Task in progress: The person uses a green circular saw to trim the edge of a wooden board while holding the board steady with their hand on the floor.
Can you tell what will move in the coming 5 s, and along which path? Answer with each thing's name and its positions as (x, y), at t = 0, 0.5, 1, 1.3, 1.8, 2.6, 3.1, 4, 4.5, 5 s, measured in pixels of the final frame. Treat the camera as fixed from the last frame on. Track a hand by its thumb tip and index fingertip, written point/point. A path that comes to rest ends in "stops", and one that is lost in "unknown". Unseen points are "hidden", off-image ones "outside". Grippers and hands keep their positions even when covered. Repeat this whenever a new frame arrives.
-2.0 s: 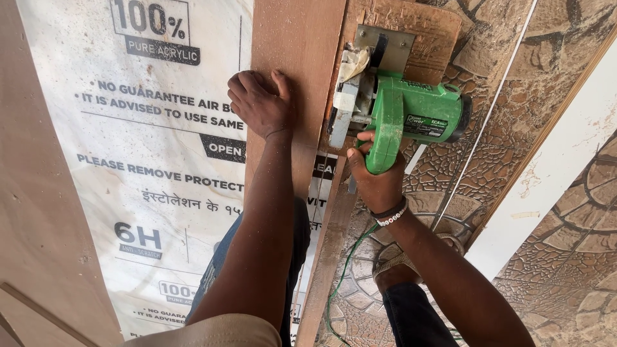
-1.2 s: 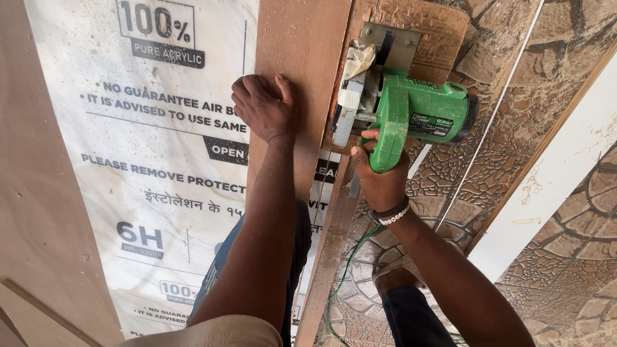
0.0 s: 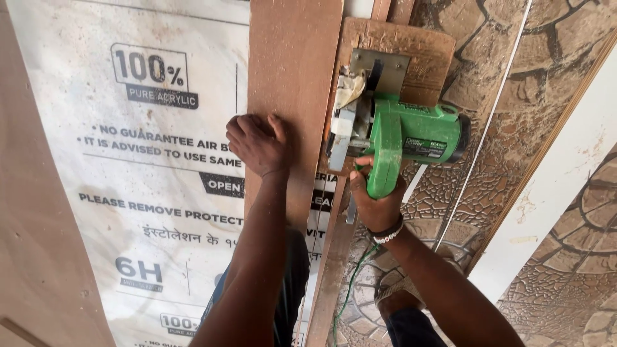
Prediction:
green circular saw: (391, 118) (394, 111) (396, 105) (397, 99) (399, 92) (403, 80) (405, 71) (408, 54) (411, 46) (413, 36)
right hand: (354, 173)/(361, 162) (358, 169)/(365, 156) (358, 162)/(365, 150) (360, 158)/(366, 145) (361, 151)/(370, 138) (365, 140)/(371, 126) (367, 133)/(373, 119) (370, 118)/(375, 103) (372, 113)/(377, 95) (374, 105)/(379, 88)

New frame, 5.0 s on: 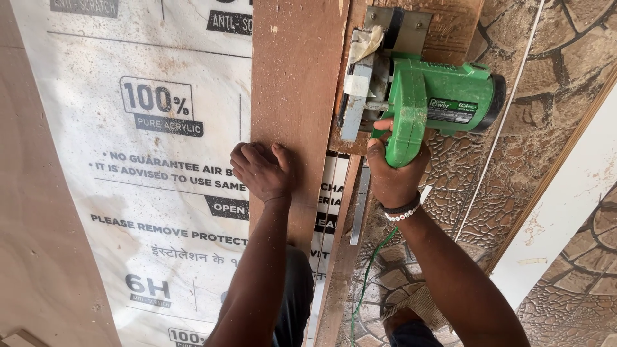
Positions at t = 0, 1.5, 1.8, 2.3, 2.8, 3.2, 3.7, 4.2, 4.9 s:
green circular saw: (413, 76) (419, 51) (421, 45) (424, 36) (426, 27) (431, 21) (433, 23) (431, 17) (418, 36)
left hand: (275, 143)/(259, 150) (275, 144)/(259, 150) (276, 144)/(259, 150) (276, 144)/(259, 151) (275, 144)/(259, 150) (277, 144)/(260, 150) (276, 144)/(260, 152) outside outside
right hand: (374, 141)/(379, 126) (378, 117)/(386, 103) (381, 114)/(390, 98) (383, 107)/(390, 89) (385, 98)/(392, 81) (388, 90)/(397, 74) (389, 84)/(393, 67) (389, 92)/(395, 69) (381, 107)/(382, 87)

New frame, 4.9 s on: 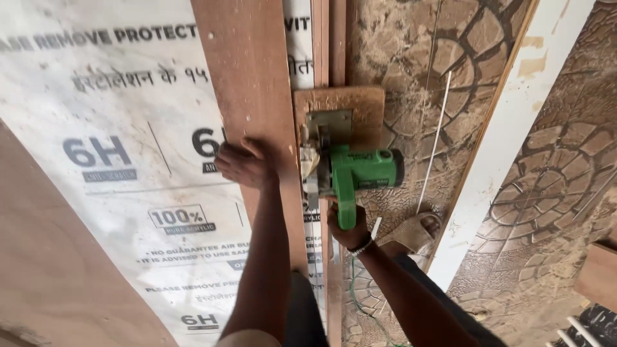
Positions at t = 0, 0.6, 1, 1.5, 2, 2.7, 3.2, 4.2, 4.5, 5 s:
green circular saw: (344, 157) (344, 162) (347, 154) (344, 164) (344, 159) (343, 156) (343, 160) (344, 145) (344, 140) (346, 137)
left hand: (242, 137)/(229, 145) (245, 146)/(231, 152) (249, 144)/(230, 141) (361, 243)/(366, 208) (358, 238)/(361, 200) (359, 235)/(361, 196) (357, 231)/(359, 193) (357, 226)/(358, 191) stops
right hand: (330, 211)/(328, 197) (330, 218)/(329, 213) (331, 212)/(330, 201) (331, 203)/(333, 197) (335, 201)/(339, 195) (331, 200)/(334, 197) (328, 204)/(332, 194) (364, 193)/(365, 181) (373, 167)/(377, 163) (374, 158)/(374, 160)

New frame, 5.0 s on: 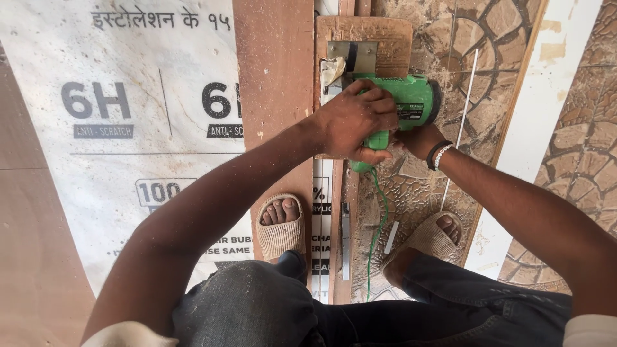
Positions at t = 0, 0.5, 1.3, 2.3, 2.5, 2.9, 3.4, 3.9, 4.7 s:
green circular saw: (369, 90) (370, 84) (370, 79) (372, 72) (372, 71) (372, 67) (373, 62) (374, 59) (375, 52)
left hand: (387, 159)/(392, 125) (387, 153)/(392, 120) (389, 147)/(392, 112) (386, 137)/(393, 102) (388, 136)/(395, 101) (389, 133)/(395, 96) (390, 127)/(396, 90) (393, 124)/(396, 87) (393, 119)/(392, 79)
right hand: (395, 134)/(393, 138) (396, 130)/(395, 136) (396, 128)/(396, 134) (397, 122)/(396, 128) (397, 120)/(396, 125) (397, 117)/(396, 121) (397, 112)/(396, 116) (400, 120)/(404, 114) (351, 132)/(358, 98)

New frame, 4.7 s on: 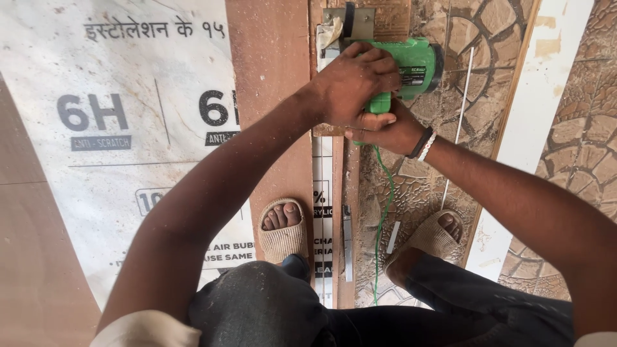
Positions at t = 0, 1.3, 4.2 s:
green circular saw: (371, 57) (372, 42) (378, 26)
left hand: (392, 124)/(390, 83) (397, 105)/(390, 73) outside
right hand: (350, 136)/(356, 102) (349, 110)/(355, 87) (351, 89)/(351, 70)

